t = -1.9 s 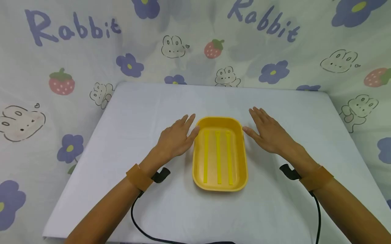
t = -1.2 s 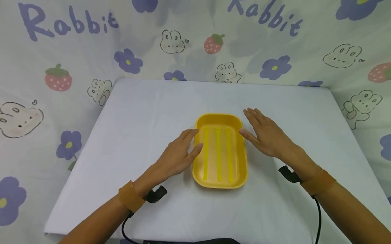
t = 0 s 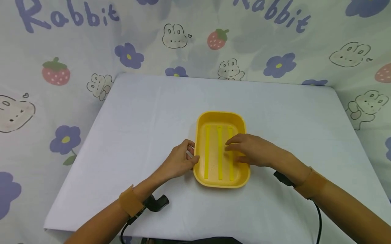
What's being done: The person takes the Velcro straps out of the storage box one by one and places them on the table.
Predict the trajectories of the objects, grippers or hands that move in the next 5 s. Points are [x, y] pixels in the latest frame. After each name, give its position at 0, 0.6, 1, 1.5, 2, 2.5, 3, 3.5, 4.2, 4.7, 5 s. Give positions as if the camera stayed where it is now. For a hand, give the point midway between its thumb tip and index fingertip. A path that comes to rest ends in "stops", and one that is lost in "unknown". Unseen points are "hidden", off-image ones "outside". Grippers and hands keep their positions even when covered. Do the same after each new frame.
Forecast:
yellow Velcro strap: [231, 155] [230, 154] [231, 153] [233, 154] [233, 155] [234, 158] [237, 152] [239, 147] [248, 137] [263, 138] [268, 139]
right hand: [225, 157] [223, 158] [222, 159] [222, 160] [225, 162] [229, 162] [225, 160] [223, 146] [238, 123] [254, 125] [261, 126]

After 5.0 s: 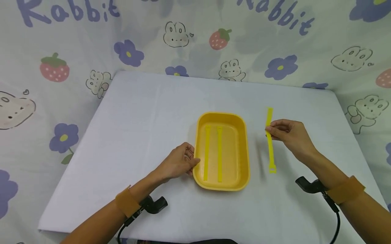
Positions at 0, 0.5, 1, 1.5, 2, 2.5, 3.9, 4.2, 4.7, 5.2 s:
yellow Velcro strap: [270, 141] [280, 143] [284, 148] [283, 151] [283, 151] stops
right hand: [263, 128] [275, 133] [277, 139] [277, 141] [277, 142] [278, 146] [269, 130] [258, 131] [237, 140] [219, 151]

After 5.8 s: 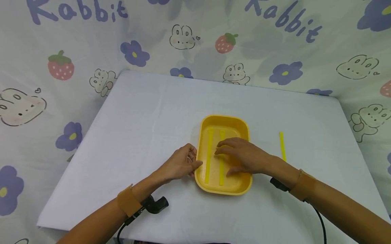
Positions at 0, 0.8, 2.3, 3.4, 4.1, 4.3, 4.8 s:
yellow Velcro strap: [222, 158] [221, 158] [226, 159] [235, 144] [256, 133] [261, 132] [267, 139]
right hand: [215, 166] [212, 165] [216, 164] [224, 137] [249, 122] [255, 122] [262, 130]

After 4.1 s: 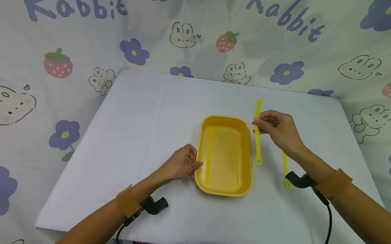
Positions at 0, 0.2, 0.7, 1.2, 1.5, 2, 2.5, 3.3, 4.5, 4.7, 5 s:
yellow Velcro strap: [257, 133] [263, 132] [269, 139] [269, 150] [269, 153] [272, 155] [273, 156] [271, 157] stops
right hand: [250, 122] [256, 121] [263, 130] [263, 141] [264, 145] [267, 148] [268, 150] [267, 151] [239, 138] [229, 145] [215, 157]

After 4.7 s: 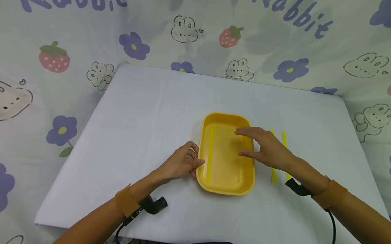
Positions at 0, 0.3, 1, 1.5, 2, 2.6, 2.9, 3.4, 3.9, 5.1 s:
yellow Velcro strap: [210, 155] [210, 155] [210, 155] [212, 156] [217, 161] [222, 164] [223, 164] [225, 165] [232, 152] [266, 138]
right hand: [232, 145] [218, 157] [205, 165] [205, 166] [208, 167] [209, 169] [210, 171] [212, 169] [216, 153] [261, 131]

